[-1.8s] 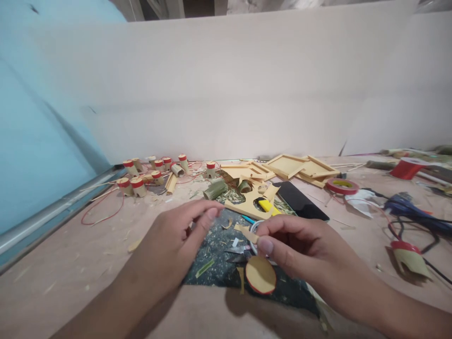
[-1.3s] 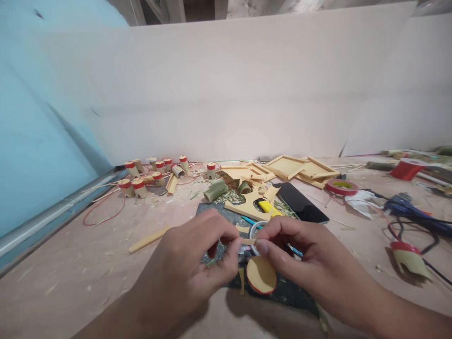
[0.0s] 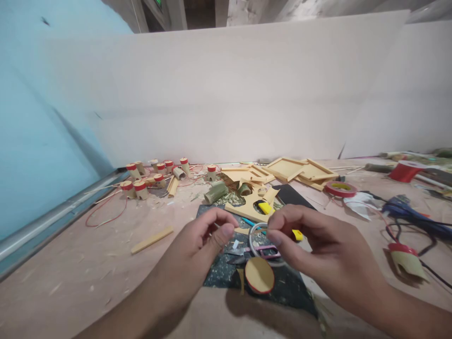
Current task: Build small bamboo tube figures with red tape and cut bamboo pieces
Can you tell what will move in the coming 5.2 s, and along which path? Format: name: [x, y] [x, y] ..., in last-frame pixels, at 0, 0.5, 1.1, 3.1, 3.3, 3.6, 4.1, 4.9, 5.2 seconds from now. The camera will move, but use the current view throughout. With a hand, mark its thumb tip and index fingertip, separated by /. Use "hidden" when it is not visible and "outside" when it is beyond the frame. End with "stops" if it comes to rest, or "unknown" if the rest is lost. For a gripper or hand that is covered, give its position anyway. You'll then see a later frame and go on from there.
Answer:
bamboo tube figure with red-taped lid: [259, 277] [261, 267] [237, 236] [248, 241] [248, 242] [250, 249] [264, 251] [263, 250] [263, 254]
small tan cut strip: [256, 230] [261, 216] [258, 227] [249, 260] [248, 259] [245, 258] [257, 260] [256, 265] [256, 267]
left hand: [240, 223]/[240, 236] [265, 285]/[266, 257] [245, 229]/[238, 213] [251, 265]/[248, 227] [257, 275]/[269, 229] [258, 285]/[269, 245] [258, 236]/[253, 243] [260, 251]/[246, 262] [266, 266]/[247, 266]
right hand: [268, 233]/[270, 242] [263, 219]/[273, 222] [260, 232]/[273, 232] [252, 260]/[256, 268] [253, 249]/[260, 257] [257, 215]/[253, 212] [255, 214]/[254, 229] [252, 222]/[249, 224] [252, 228]/[252, 231]

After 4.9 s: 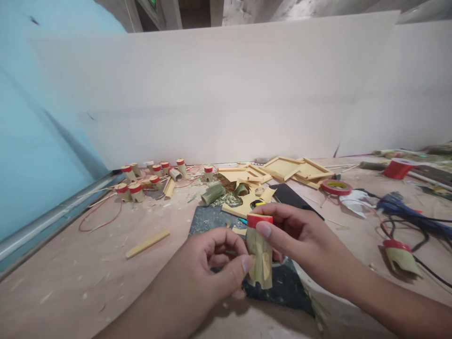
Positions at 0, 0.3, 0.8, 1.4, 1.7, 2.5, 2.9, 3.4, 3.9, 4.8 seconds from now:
bamboo tube figure with red-taped lid: [259, 251] [260, 256] [260, 257] [261, 258] [261, 257] [257, 258] [257, 252] [254, 254] [247, 242] [246, 236]
small tan cut strip: [253, 267] [253, 270] [252, 269] [253, 270] [252, 269] hidden hidden hidden [240, 252] hidden
left hand: [257, 253]/[243, 264] [263, 268]/[244, 268] [263, 269]/[245, 267] [264, 271]/[246, 268] [263, 268]/[244, 266] [263, 253]/[239, 255] [268, 261]/[249, 251] [260, 251]/[249, 247] [248, 229]/[239, 240] [250, 237]/[239, 235]
right hand: [248, 224]/[246, 226] [248, 230]/[248, 232] [248, 226]/[246, 226] [252, 225]/[248, 230] [251, 224]/[247, 228] [251, 226]/[243, 230] [255, 217]/[246, 227] [254, 223]/[245, 225] [248, 230]/[241, 223] [247, 262]/[229, 224]

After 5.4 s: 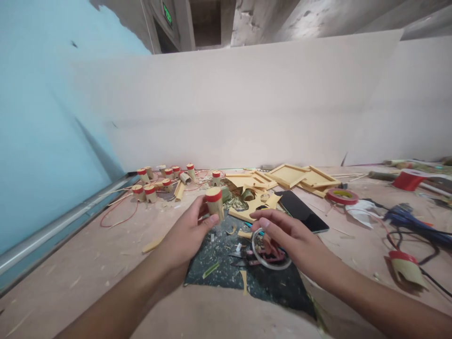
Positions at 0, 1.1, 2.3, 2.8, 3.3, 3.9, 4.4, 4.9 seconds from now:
bamboo tube figure with red-taped lid: [215, 205] [217, 216] [221, 253] [223, 252] [219, 251] [216, 251] [216, 251] [203, 205]
left hand: [223, 209]/[220, 195] [217, 208]/[218, 204] [214, 233]/[214, 228] [219, 269]/[225, 228] [211, 279]/[226, 227] [212, 283]/[222, 222] [204, 291]/[217, 227] [215, 221]/[202, 188]
right hand: [255, 216]/[249, 218] [249, 231]/[249, 240] [249, 231]/[248, 243] [250, 234]/[247, 246] [250, 236]/[248, 250] [248, 238]/[248, 252] [248, 238]/[247, 253] [249, 249]/[244, 255]

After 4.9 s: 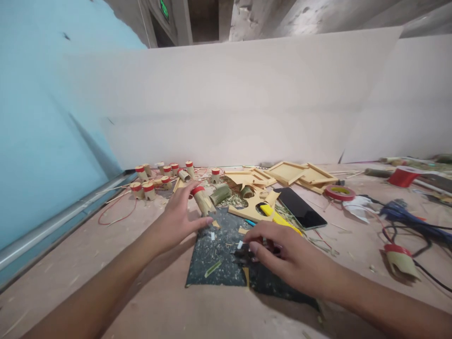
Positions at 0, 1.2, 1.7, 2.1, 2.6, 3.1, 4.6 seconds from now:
bamboo tube figure with red-taped lid: [203, 201] [245, 235] [240, 244] [222, 233] [226, 234] [225, 235] [219, 248]
left hand: [215, 217]/[202, 184] [204, 240]/[203, 238] [249, 233]/[246, 218] [233, 226]/[228, 217] [235, 228]/[229, 215] [234, 229]/[228, 216] [228, 231]/[220, 235]
right hand: [250, 243]/[244, 249] [245, 257]/[242, 216] [245, 280]/[237, 207] [267, 222]/[259, 205] [331, 247]/[320, 223] [316, 260]/[301, 237] [261, 214]/[257, 221]

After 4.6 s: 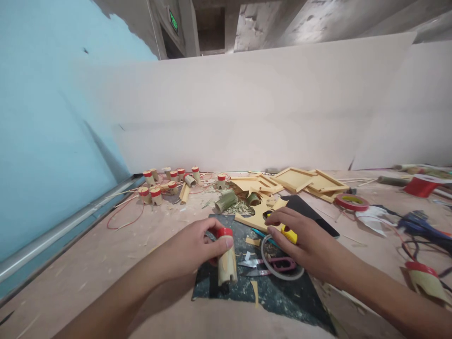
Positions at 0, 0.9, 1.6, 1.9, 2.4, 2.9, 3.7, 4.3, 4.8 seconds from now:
bamboo tube figure with red-taped lid: [227, 258] [220, 272] [224, 293] [232, 279] [234, 264] [236, 269] [244, 252] [230, 238] [229, 238]
shallow wooden tray: [292, 180] [292, 180] [292, 180] [292, 180] [292, 180] [292, 180] [292, 180] [292, 180] [289, 171]
left hand: [236, 241]/[227, 244] [229, 249]/[224, 249] [232, 289]/[230, 271] [238, 280]/[238, 248] [241, 259]/[238, 239] [244, 265]/[240, 242] [260, 270]/[254, 246] [244, 242]/[242, 233] [243, 241]/[240, 234]
right hand: [269, 224]/[265, 230] [271, 240]/[259, 238] [276, 229]/[267, 232] [290, 198]/[290, 193] unknown

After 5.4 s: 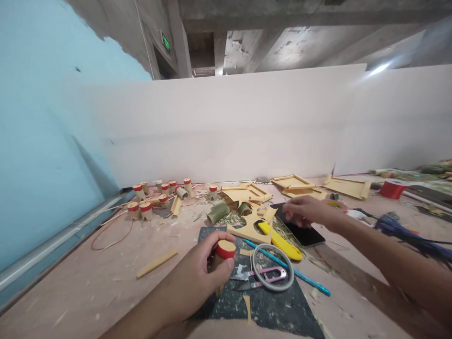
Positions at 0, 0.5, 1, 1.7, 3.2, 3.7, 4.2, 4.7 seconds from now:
bamboo tube figure with red-taped lid: [225, 254] [227, 257] [228, 255] [234, 265] [249, 304] [226, 271] [220, 272] [217, 268]
thin bamboo stick: hidden hidden hidden hidden [249, 274] [255, 251] [254, 255] [259, 243]
left hand: [238, 258]/[235, 246] [241, 265]/[237, 249] [237, 267]/[236, 252] [255, 284]/[245, 258] outside/[270, 287] [250, 278]/[241, 278] [248, 265]/[244, 286] [246, 259]/[234, 280]
right hand: [280, 211]/[280, 207] [257, 248]/[258, 257] [247, 263]/[256, 259] [249, 239]/[254, 247] [242, 279]/[249, 281] [247, 253]/[256, 256] [245, 254]/[253, 262] [251, 244]/[257, 249]

